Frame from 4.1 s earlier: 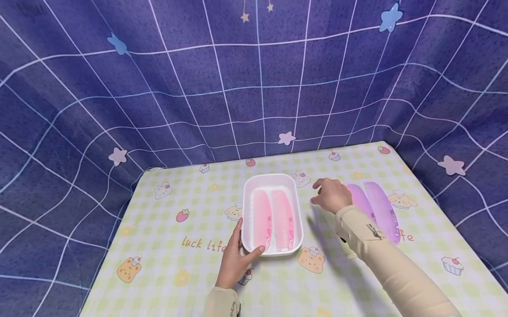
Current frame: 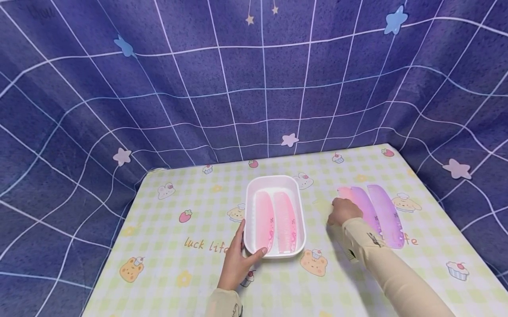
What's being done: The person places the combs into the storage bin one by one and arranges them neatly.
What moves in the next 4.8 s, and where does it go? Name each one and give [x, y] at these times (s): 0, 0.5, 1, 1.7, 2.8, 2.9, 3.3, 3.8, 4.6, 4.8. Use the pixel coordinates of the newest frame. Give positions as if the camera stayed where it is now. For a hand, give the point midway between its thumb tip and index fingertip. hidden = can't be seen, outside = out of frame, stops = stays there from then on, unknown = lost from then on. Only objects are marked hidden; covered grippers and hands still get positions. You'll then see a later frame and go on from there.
translucent yellow comb: [338, 229] [338, 229] [336, 230] [334, 229] [333, 229] [333, 229] [334, 225] [336, 218] [333, 211] [325, 208]
right hand: [327, 215] [326, 215] [325, 215] [324, 217] [322, 215] [322, 214] [323, 210] [324, 202] [316, 188] [313, 185]

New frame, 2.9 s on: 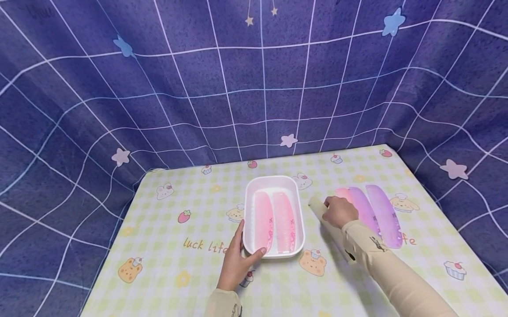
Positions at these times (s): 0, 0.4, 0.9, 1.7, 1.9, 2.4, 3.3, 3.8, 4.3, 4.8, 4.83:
translucent yellow comb: [332, 229] [333, 225] [335, 218] [332, 210] [324, 208] [311, 199] [290, 193] [278, 201] [268, 212] [262, 213] [262, 213]
right hand: [321, 214] [322, 210] [323, 202] [315, 188] [312, 185] [302, 181] [284, 179] [274, 185] [262, 196] [258, 201] [258, 201]

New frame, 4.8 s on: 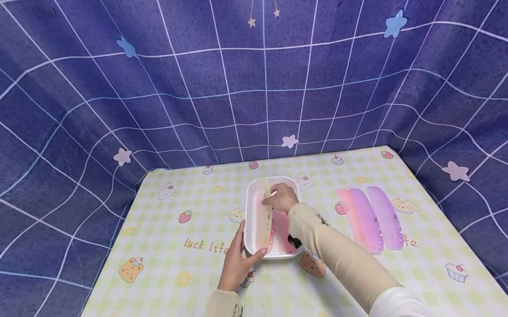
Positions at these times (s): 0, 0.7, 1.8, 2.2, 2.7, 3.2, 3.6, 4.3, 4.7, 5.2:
right hand: [259, 201] [261, 205] [262, 196] [266, 192] [276, 191] [288, 189] [298, 189] [321, 189] [338, 190] [351, 188]

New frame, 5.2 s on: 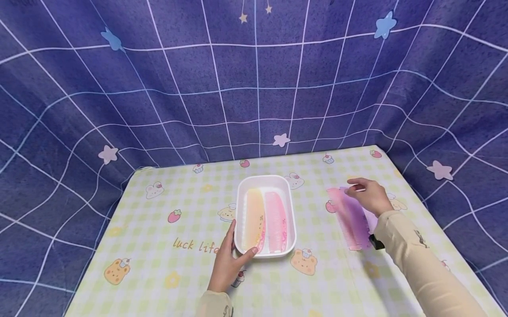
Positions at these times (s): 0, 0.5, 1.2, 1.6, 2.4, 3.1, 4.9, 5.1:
right hand: [341, 186] [355, 189] [367, 199] [370, 202] [372, 209] [371, 210] unknown

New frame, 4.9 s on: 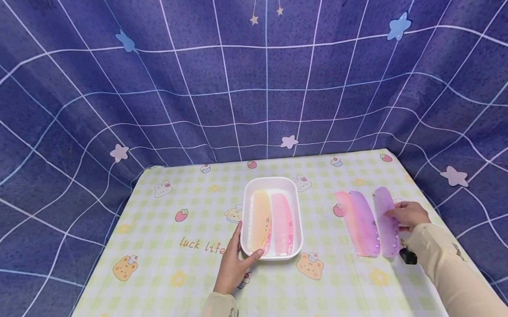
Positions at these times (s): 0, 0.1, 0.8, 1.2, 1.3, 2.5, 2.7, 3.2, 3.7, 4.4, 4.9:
purple comb: hidden [388, 221] [386, 211] [377, 206] [374, 205] [335, 199] [326, 201] [310, 204] [293, 210] [280, 218] [281, 220]

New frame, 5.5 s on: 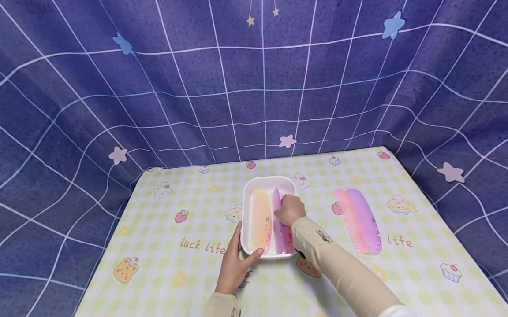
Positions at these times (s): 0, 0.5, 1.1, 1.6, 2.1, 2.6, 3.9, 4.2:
right hand: [274, 212] [277, 212] [280, 208] [289, 200] [305, 195] [319, 194] [356, 202] [361, 206]

